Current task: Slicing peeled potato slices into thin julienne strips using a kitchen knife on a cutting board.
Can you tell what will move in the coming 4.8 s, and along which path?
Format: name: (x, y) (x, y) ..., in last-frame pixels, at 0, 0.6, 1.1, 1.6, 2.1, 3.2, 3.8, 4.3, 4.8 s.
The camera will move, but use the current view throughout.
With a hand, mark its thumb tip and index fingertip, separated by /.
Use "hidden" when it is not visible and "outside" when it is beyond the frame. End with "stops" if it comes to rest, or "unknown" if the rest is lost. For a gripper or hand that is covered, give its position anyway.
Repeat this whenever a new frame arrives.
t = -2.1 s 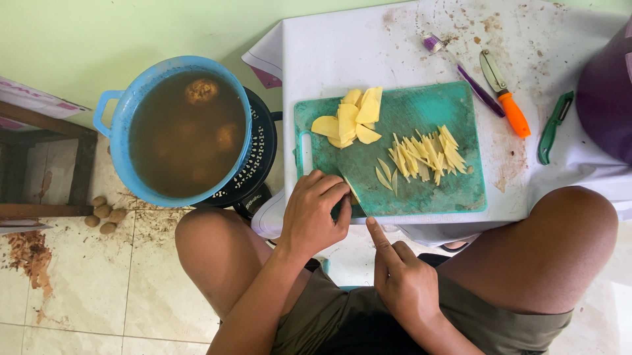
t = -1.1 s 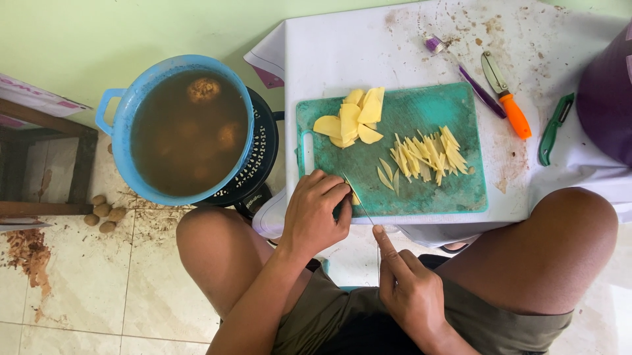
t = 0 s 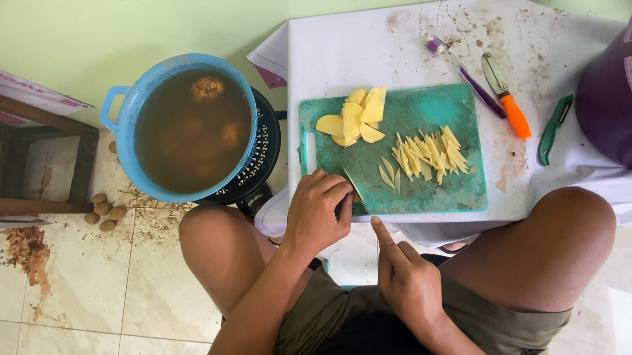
black-handled kitchen knife: (370, 214) (376, 225) (375, 223) (367, 215) (372, 216) stops
right hand: (390, 251)/(378, 219) (396, 265)/(383, 234) (393, 260)/(380, 227) (386, 250)/(375, 216) (391, 253)/(378, 220) (394, 256)/(381, 224) (397, 257)/(383, 227) (395, 256)/(381, 225) (394, 254)/(379, 223)

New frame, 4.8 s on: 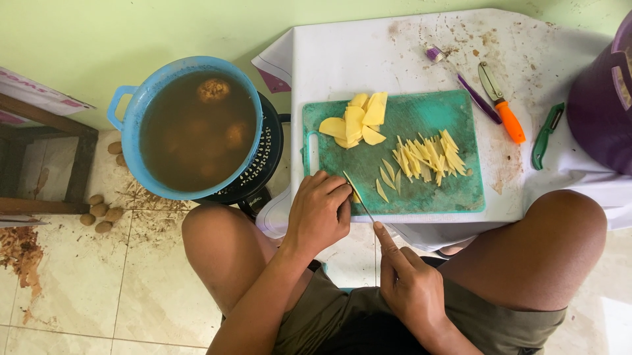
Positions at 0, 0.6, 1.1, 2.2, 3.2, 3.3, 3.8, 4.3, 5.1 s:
black-handled kitchen knife: (373, 220) (365, 210) (390, 227) (368, 214) (378, 223) (377, 223) (371, 218) (368, 211) (377, 226)
right hand: (393, 255)/(380, 224) (384, 245)/(372, 213) (406, 263)/(396, 233) (387, 248)/(374, 217) (394, 257)/(385, 226) (394, 256)/(383, 227) (391, 252)/(378, 220) (389, 248)/(376, 216) (395, 262)/(382, 231)

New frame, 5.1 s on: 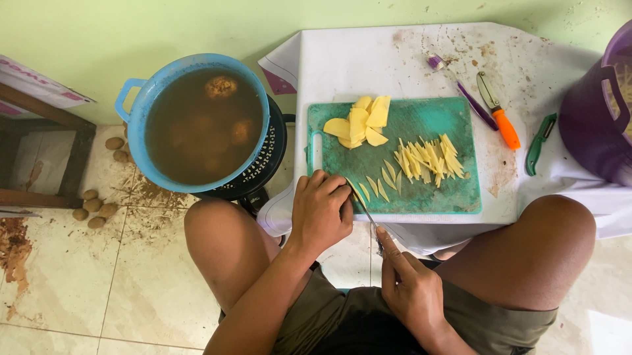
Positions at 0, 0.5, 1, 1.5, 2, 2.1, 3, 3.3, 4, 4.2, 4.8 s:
black-handled kitchen knife: (375, 226) (373, 221) (403, 225) (429, 204) (435, 213) (439, 218) (467, 230) (389, 241) (454, 205) (474, 198) (473, 198)
left hand: (344, 198)/(347, 196) (344, 198)/(348, 194) (349, 192)/(354, 189) (405, 222)/(403, 191) (417, 213)/(406, 169) (415, 210)/(406, 169) (400, 194)/(394, 154) (326, 165)/(332, 142) (348, 169)/(343, 150) (349, 168)/(343, 149) (330, 143)/(341, 122)
right hand: (392, 261)/(380, 230) (391, 257)/(380, 225) (420, 259)/(411, 233) (438, 231)/(429, 206) (448, 241)/(438, 219) (454, 247)/(444, 224) (475, 265)/(484, 234) (404, 269)/(401, 240) (465, 236)/(467, 209) (481, 227)/(483, 203) (482, 229)/(481, 206)

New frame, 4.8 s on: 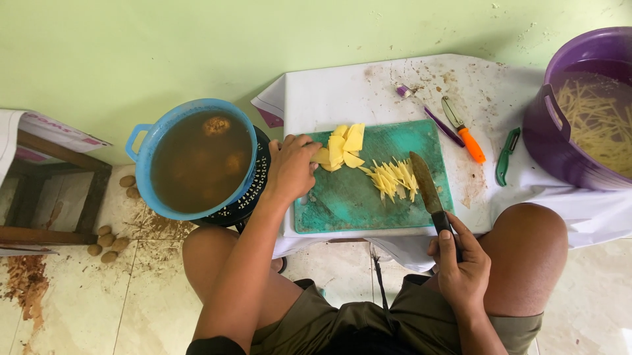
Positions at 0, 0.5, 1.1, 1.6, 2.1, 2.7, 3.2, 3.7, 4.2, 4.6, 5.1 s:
black-handled kitchen knife: (436, 208) (433, 206) (431, 207) (407, 217) (369, 229) (367, 229) (364, 229) (362, 228) (362, 232) (358, 220) (360, 221)
half-round potato slice: (320, 156) (317, 156) (314, 158) (330, 197) (343, 200) (344, 202) (346, 207) stops
left hand: (310, 166)/(319, 147) (312, 167)/(310, 150) (308, 164)/(310, 156) (327, 205)/(323, 191) (338, 207)/(334, 206) (334, 212)/(339, 211) (335, 209)/(340, 204) stops
right hand: (444, 236)/(445, 215) (443, 235)/(444, 214) (440, 234)/(441, 214) (416, 247)/(418, 223) (378, 259)/(378, 230) (375, 258)/(374, 229) (376, 263)/(371, 230) (374, 262)/(369, 230) (375, 266)/(370, 234) (370, 253)/(365, 222) (372, 252)/(366, 222)

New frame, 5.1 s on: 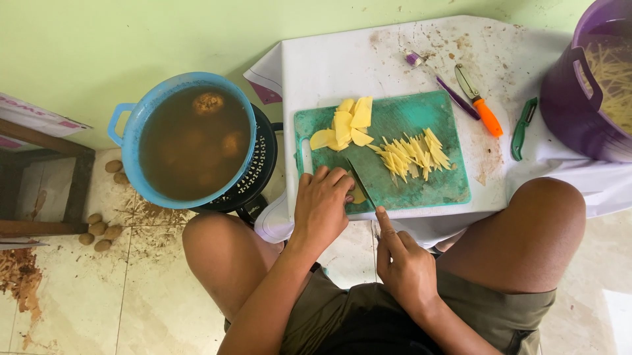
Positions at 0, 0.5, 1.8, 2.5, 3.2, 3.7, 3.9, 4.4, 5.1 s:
black-handled kitchen knife: (374, 206) (374, 213) (381, 209) (372, 212) (368, 205) (387, 212) (378, 215) stops
right hand: (388, 239)/(382, 208) (389, 247)/(383, 215) (394, 242)/(389, 210) (388, 246)/(381, 213) (383, 237)/(377, 206) (402, 248)/(396, 216) (392, 248)/(386, 216) stops

